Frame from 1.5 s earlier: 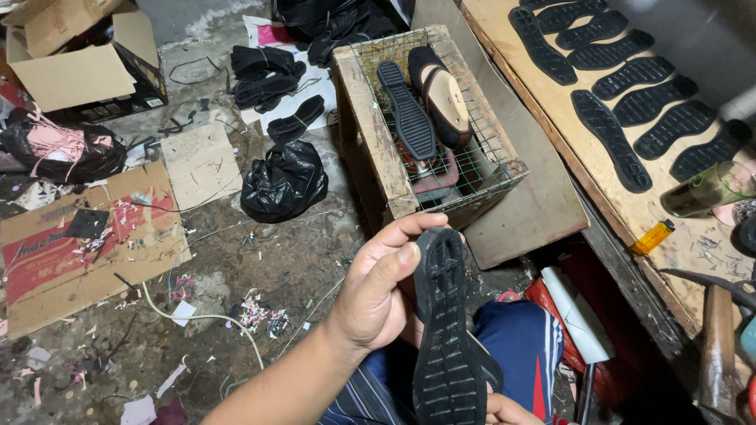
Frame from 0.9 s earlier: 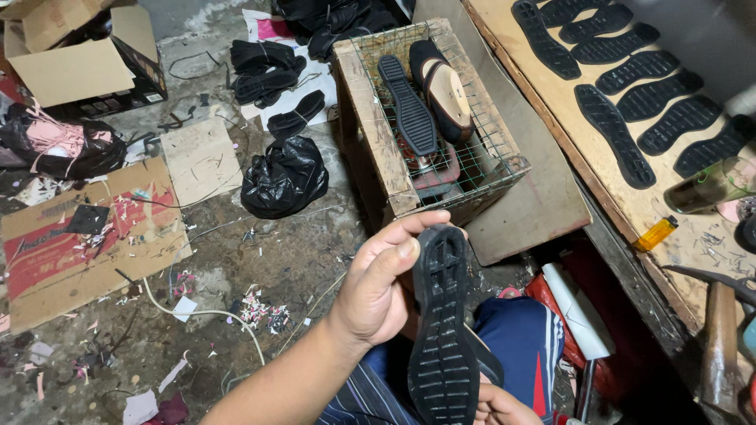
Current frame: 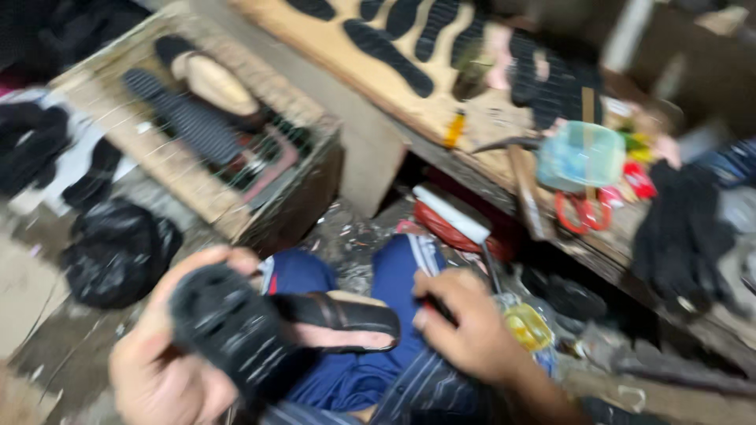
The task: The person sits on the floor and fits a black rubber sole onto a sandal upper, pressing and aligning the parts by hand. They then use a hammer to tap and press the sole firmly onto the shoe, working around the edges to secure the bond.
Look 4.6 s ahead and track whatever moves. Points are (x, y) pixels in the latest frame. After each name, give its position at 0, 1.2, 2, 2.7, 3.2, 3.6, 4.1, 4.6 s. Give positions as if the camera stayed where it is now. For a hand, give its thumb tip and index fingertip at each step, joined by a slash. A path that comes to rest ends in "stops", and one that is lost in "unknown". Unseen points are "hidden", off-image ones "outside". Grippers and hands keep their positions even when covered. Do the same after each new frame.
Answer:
black rubber sole: (236, 336) (244, 287) (254, 293) (276, 285) (317, 271) (365, 253) (381, 251) (391, 262)
light blue plastic container: (581, 157) (581, 157) (572, 159) (573, 160) (574, 161) (571, 155) (562, 146) (562, 146)
left hand: (155, 306)/(217, 252) (164, 247)/(223, 223) (178, 249)/(235, 224) (208, 247)/(260, 220) (258, 237)/(302, 204) (315, 228)/(342, 191) (360, 230)/(383, 193) (372, 231)/(397, 195)
right hand: (431, 320)/(430, 286) (577, 199)/(586, 204) (534, 196)/(555, 147) (538, 190)/(553, 152) (541, 189)/(570, 153) (551, 180)/(576, 160) (531, 235)/(549, 194) (443, 264)/(461, 205)

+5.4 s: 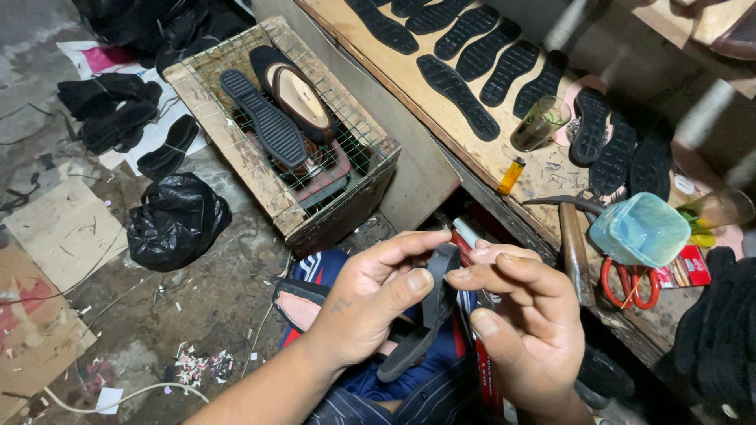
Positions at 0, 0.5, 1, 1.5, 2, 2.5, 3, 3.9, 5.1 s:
left hand: (427, 277)/(449, 241) (424, 274)/(450, 243) (428, 275)/(447, 242) (427, 276)/(444, 241) (428, 281)/(449, 244) (428, 277)/(444, 242) (421, 269)/(442, 239) (426, 274)/(423, 230) (404, 257)/(433, 234)
right hand: (477, 317)/(504, 266) (476, 316)/(502, 268) (469, 313)/(495, 267) (490, 315)/(510, 274) (489, 318)/(505, 268) (495, 328)/(503, 277) (507, 324)/(510, 264) (473, 346)/(533, 282) (454, 340)/(510, 267)

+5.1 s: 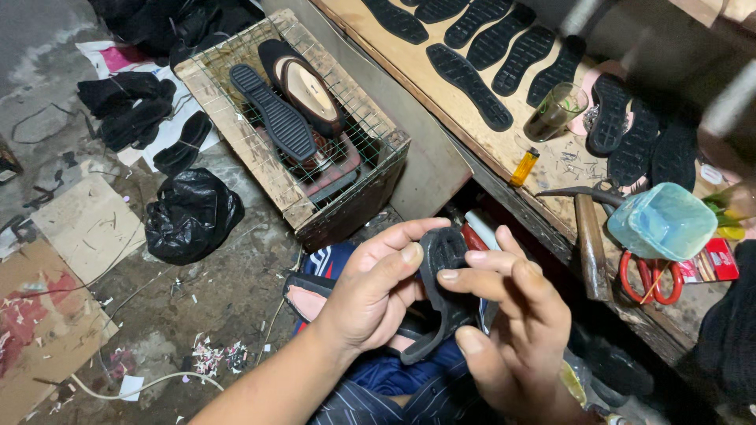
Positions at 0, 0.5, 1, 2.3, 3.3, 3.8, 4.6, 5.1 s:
black rubber sole: (446, 293) (440, 291) (431, 301) (380, 254) (342, 222) (387, 273) (392, 281) (462, 358)
left hand: (412, 249)/(443, 226) (407, 244)/(443, 225) (404, 252)/(450, 241) (319, 169)/(348, 149) (244, 182)/(334, 152) (344, 224)/(430, 223) (348, 267)/(439, 278) (382, 357)/(456, 365)
right hand: (464, 333)/(522, 258) (488, 331)/(519, 267) (515, 296)/(552, 238) (436, 317)/(465, 226) (513, 364)/(534, 353) (407, 351)/(443, 259) (440, 329)/(467, 295) (557, 350)/(490, 305)

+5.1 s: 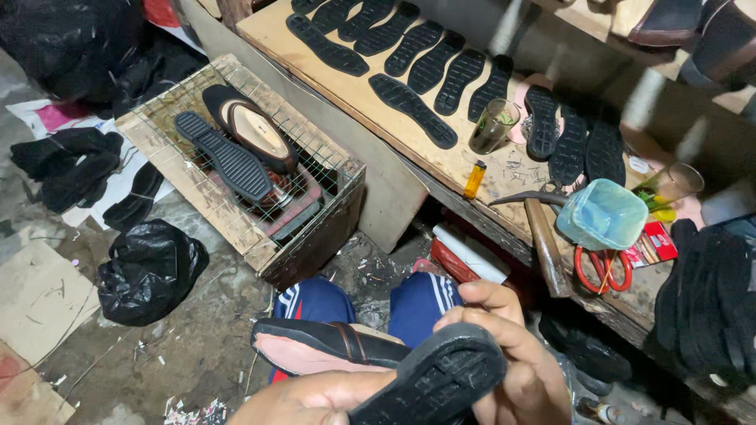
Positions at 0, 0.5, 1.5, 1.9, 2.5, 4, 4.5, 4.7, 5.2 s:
black rubber sole: (428, 384) (430, 385) (426, 349) (404, 348) (412, 349) (448, 348) (447, 338) (452, 344) (515, 318)
left hand: (340, 401)/(426, 391) (345, 380)/(411, 398) (370, 367)/(389, 267) (387, 381)/(400, 276) (399, 384)/(412, 286) (332, 307)/(361, 275) (331, 327)/(363, 282) (348, 346)/(375, 292) (280, 330)/(318, 285)
right hand: (515, 360)/(451, 322) (489, 370)/(465, 327) (469, 371)/(464, 329) (470, 374)/(468, 339) (409, 416)/(419, 346) (521, 370)/(503, 345) (540, 333)/(512, 296) (522, 320)/(495, 284) (608, 304)/(569, 267)

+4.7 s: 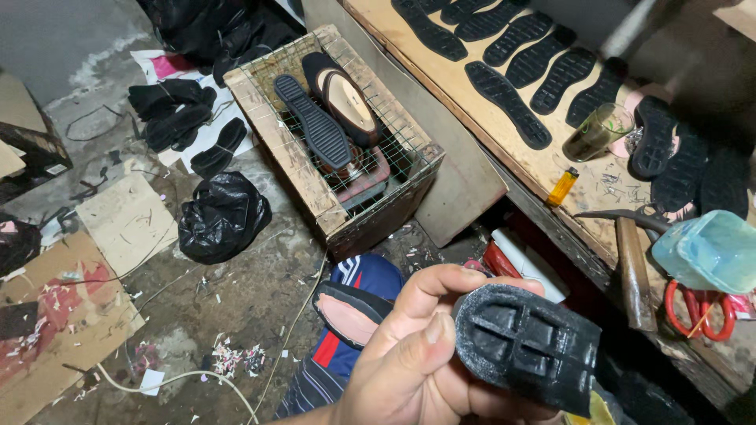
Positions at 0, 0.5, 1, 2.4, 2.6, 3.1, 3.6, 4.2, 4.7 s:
black rubber sole: (528, 348) (592, 340) (602, 370) (374, 336) (375, 337) (374, 339) (370, 340) (344, 348) (324, 320)
black shoe upper with brown trim and pink underside: (354, 316) (373, 319) (381, 321) (341, 358) (340, 359) (339, 361) (337, 362) (339, 328) (341, 305)
left hand: (442, 322)/(471, 278) (364, 294)/(402, 261) (344, 303)/(340, 281) (358, 317)/(348, 245) (360, 312)/(351, 246) (354, 314)/(350, 249) (354, 313)/(349, 255) (309, 311)/(313, 264) (245, 266)/(248, 236)
right hand: (600, 344)/(575, 301) (715, 350)/(671, 301) (688, 368)/(579, 318) (402, 326)/(396, 306) (405, 325)/(399, 305) (404, 327)/(399, 305) (399, 329)/(393, 307) (378, 383)/(378, 364) (388, 364)/(375, 333)

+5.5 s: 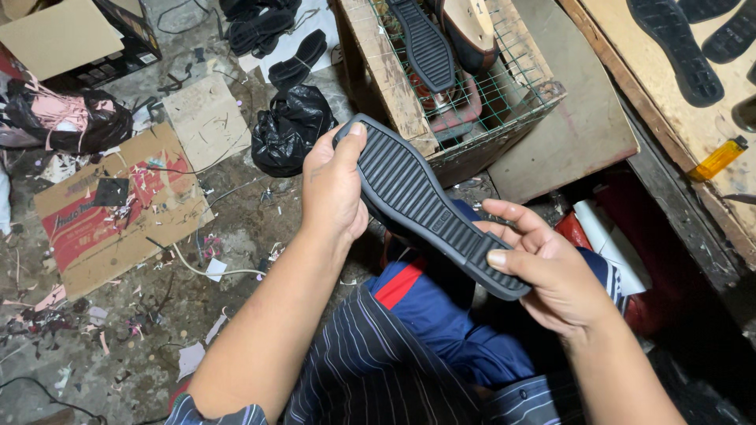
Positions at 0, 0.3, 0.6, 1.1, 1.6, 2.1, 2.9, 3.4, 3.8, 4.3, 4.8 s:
black rubber sole: (428, 210) (418, 204) (413, 203) (388, 241) (388, 238) (530, 300) (555, 335) (537, 340) (519, 339) (500, 334) (500, 331)
black shoe upper with brown trim and pink underside: (408, 231) (409, 232) (411, 232) (416, 229) (417, 226) (533, 262) (545, 297) (529, 299) (522, 293) (505, 281) (504, 279)
left hand: (357, 127)/(369, 119) (352, 129)/(363, 123) (346, 131)/(359, 130) (353, 206)/(331, 155) (355, 205)/(331, 161) (440, 289)/(431, 264) (512, 375)/(517, 307) (520, 325)/(511, 262) (555, 240)/(578, 254) (532, 241)/(553, 247) (529, 241)/(550, 246)
right hand: (497, 257)/(484, 209) (480, 251)/(480, 209) (478, 246)/(485, 204) (443, 315)/(466, 255) (445, 304)/(467, 249) (618, 337)/(633, 305) (610, 342)/(617, 322) (598, 335)/(603, 309) (563, 340)/(575, 301) (531, 340)/(558, 302) (530, 336)/(562, 300)

